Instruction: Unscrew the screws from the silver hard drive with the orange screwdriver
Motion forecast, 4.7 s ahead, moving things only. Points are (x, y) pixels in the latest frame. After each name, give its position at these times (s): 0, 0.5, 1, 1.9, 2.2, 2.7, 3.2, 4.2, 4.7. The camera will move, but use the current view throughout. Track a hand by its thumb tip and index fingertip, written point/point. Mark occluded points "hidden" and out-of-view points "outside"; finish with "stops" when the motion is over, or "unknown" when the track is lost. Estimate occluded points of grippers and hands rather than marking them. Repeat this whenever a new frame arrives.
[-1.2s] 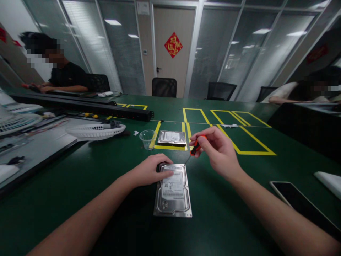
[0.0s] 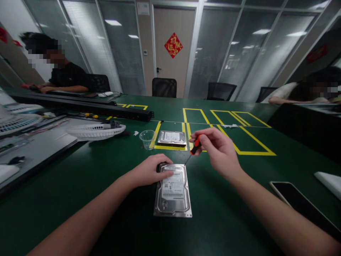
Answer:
right hand: (198, 135)/(196, 137) (201, 135)/(192, 135) (196, 139)/(195, 137) (201, 135)/(192, 135) (198, 136)/(198, 137) (202, 134)/(193, 134) (196, 138)/(199, 138) (194, 141)/(196, 139) (197, 140)/(195, 139)

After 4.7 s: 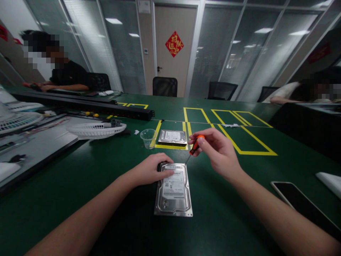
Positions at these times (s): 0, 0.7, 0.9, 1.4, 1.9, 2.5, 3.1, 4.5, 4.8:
right hand: (198, 139)/(196, 138) (199, 138)/(195, 138) (197, 141)/(199, 141) (199, 138)/(194, 136) (197, 141)/(197, 136) (192, 144)/(197, 140) (192, 144)/(191, 137) (199, 138)/(191, 136) (195, 141)/(195, 141)

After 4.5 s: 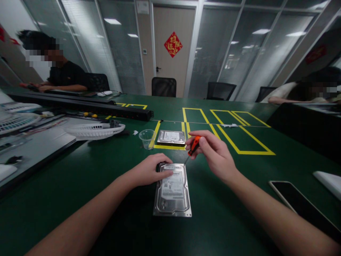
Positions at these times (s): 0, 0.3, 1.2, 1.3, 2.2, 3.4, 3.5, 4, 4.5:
right hand: (198, 139)/(189, 136) (194, 142)/(194, 141) (200, 137)/(190, 134) (198, 137)/(191, 135) (194, 141)/(197, 139) (194, 140)/(195, 137) (193, 141)/(197, 138) (195, 141)/(194, 138) (198, 140)/(192, 135)

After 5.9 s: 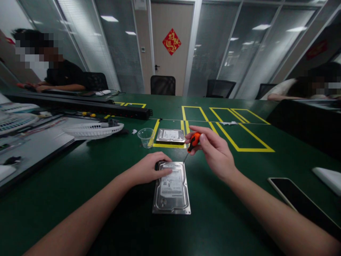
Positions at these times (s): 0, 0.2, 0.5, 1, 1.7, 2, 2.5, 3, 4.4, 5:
right hand: (198, 136)/(190, 130) (196, 137)/(191, 134) (194, 138)/(194, 133) (194, 137)/(195, 137) (192, 140)/(194, 137) (195, 139)/(191, 134) (193, 140)/(194, 138) (196, 138)/(189, 135) (189, 144)/(191, 135) (192, 141)/(193, 138)

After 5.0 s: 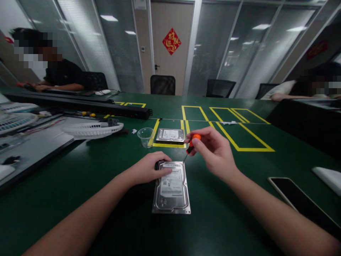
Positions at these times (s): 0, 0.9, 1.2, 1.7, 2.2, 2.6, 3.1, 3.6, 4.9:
right hand: (192, 140)/(193, 137) (194, 139)/(194, 134) (197, 138)/(190, 133) (192, 140)/(194, 137) (191, 142)/(193, 135) (198, 137)/(189, 131) (196, 138)/(191, 135) (193, 138)/(194, 134) (193, 137)/(194, 134)

